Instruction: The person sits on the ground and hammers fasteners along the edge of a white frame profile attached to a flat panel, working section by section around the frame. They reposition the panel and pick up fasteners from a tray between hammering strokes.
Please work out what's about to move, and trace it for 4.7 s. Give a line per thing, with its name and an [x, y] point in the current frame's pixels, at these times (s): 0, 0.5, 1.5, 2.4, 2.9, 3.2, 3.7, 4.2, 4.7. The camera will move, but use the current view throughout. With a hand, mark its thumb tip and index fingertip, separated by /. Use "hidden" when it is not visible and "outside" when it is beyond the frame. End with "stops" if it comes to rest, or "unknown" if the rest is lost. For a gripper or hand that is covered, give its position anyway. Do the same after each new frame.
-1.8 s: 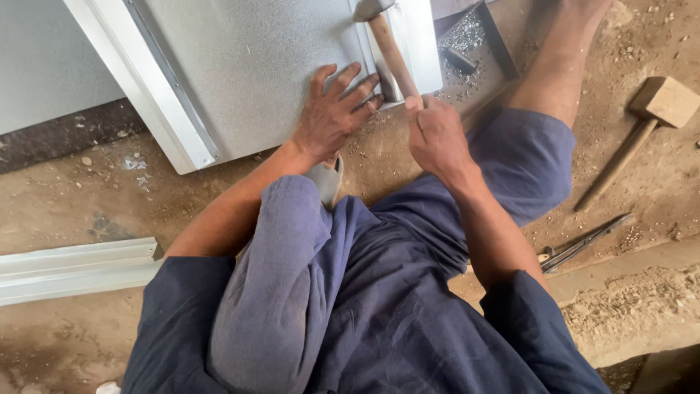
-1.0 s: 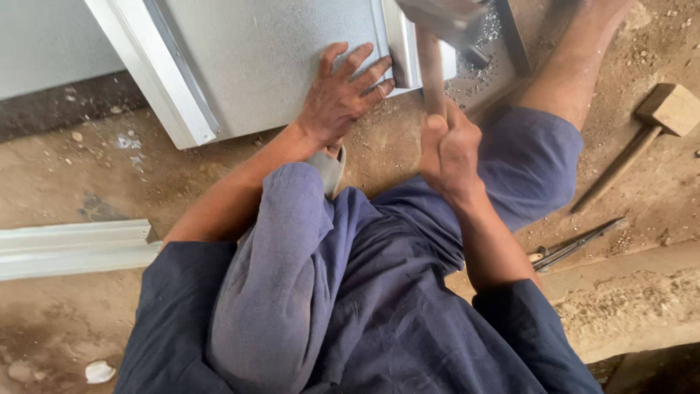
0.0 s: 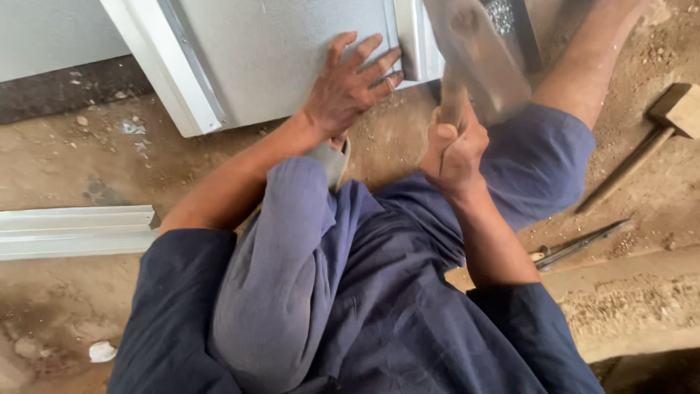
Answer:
wooden-handled metal hammer: [462, 71] [418, 20] [430, 30] [525, 29] [637, 167] [419, 38] [403, 158] stops
metal panel with attached frame profiles: [279, 53] [273, 23] [282, 45] [283, 44] [283, 43] [284, 45] [270, 42] [270, 36] [253, 33]
left hand: [384, 89]/[396, 78] [378, 88]/[394, 78] [384, 87]/[398, 78] [383, 84]/[399, 77] [383, 86]/[397, 81] [374, 91]/[396, 81] [381, 95]/[405, 75] [393, 80]/[419, 64] [380, 78]/[406, 53]
right hand: [438, 98]/[433, 99] [434, 94]/[434, 99] [434, 75]/[438, 93] [476, 110]/[462, 122] [526, 152]/[499, 159] [438, 97]/[438, 110] [394, 177]/[408, 185] [463, 97]/[462, 87] [454, 90]/[459, 87]

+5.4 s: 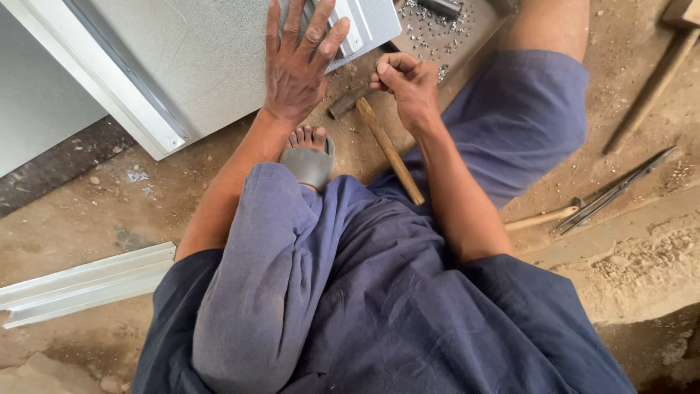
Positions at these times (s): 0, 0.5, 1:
left hand: [321, 44]/[347, 23] [336, 81]/[337, 24] [335, 82]/[337, 23]
right hand: [380, 64]/[379, 65] [371, 38]/[365, 37] [384, 36]/[377, 32]

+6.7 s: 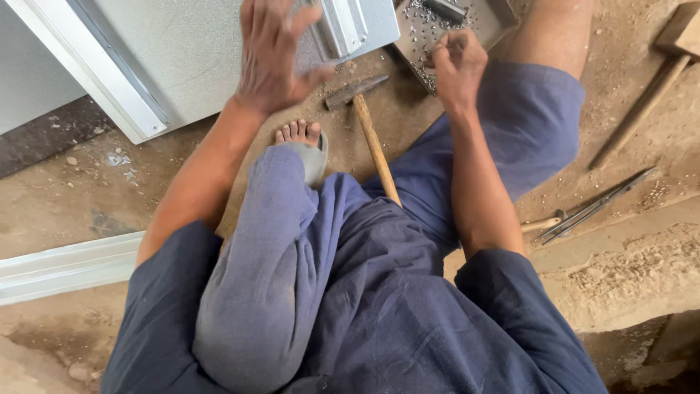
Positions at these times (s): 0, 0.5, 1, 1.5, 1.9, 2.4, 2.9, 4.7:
wooden-handled metal hammer: [371, 134] [371, 134] [371, 134] [371, 134] [371, 134] [371, 134] [369, 129] [379, 84]
metal panel with attached frame profiles: [191, 49] [200, 58] [193, 58] [179, 64] [188, 58] [200, 61] [202, 64] hidden
left hand: [343, 65]/[326, 3] [292, 52]/[330, 27] [291, 53]/[333, 20] [277, 61]/[332, 19] [283, 53]/[337, 20] [286, 57]/[335, 24] [293, 52]/[335, 23] unknown
right hand: [437, 35]/[437, 35] [365, 77]/[367, 70] [357, 61]/[355, 56] [354, 46]/[348, 40] [400, 38]/[390, 29] [392, 32]/[381, 31] [363, 151]/[375, 136] [388, 128]/[390, 144]

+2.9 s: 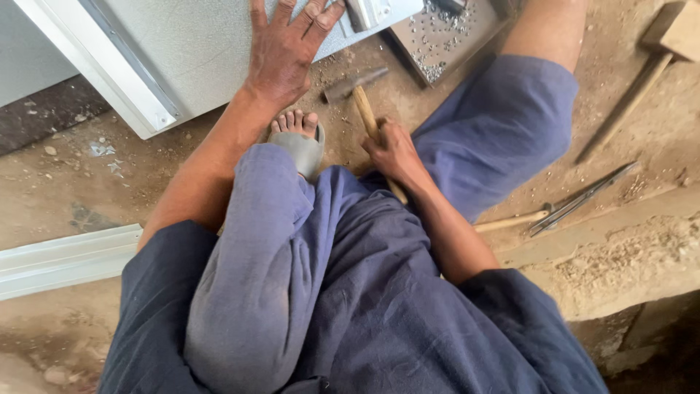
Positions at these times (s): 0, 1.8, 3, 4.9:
wooden-handled metal hammer: [369, 118] [383, 71] [360, 114] [348, 83]
metal panel with attached frame profiles: [197, 46] hidden [204, 30] hidden
right hand: [361, 141]/[373, 127] [391, 116]/[392, 133] [361, 141]/[375, 153] outside

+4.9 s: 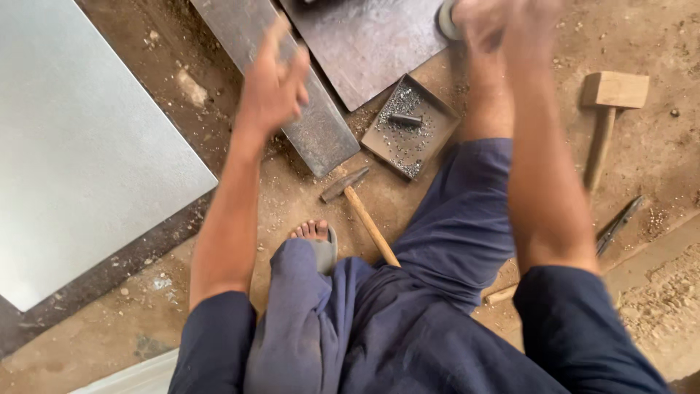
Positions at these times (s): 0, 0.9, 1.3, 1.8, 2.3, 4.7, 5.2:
plain flat metal sheet: [77, 153] [77, 153] [77, 153] [59, 257] [109, 218] [352, 149] [307, 146]
left hand: [305, 59]/[290, 35] [165, 203]/[182, 197] [170, 206]/[186, 199] [147, 195]/[173, 179] [227, 227]/[243, 216] [304, 171]/[291, 163] [159, 286]/[127, 291]
right hand: [487, 18]/[474, 25] [340, 212]/[339, 218] [327, 213]/[328, 218] [328, 219]/[329, 220] [268, 185]/[266, 192] unknown

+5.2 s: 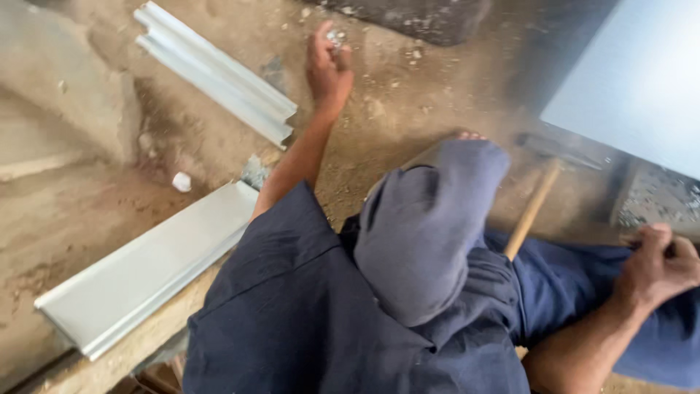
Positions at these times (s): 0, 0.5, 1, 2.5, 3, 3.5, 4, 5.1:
metal channel profile: [210, 88] [210, 88] [244, 99] [592, 94] [589, 111] [618, 92] outside [603, 111]
left hand: [344, 41]/[326, 13] [267, 86]/[233, 103] [304, 112]/[285, 127] [646, 81]/[624, 6] unknown
right hand: [660, 238]/[637, 233] [672, 225]/[654, 221] [671, 221]/[648, 220] [646, 155]/[689, 135] [608, 144]/[658, 120] [612, 146]/[658, 118] [624, 129]/[669, 100] [615, 147]/[660, 123]

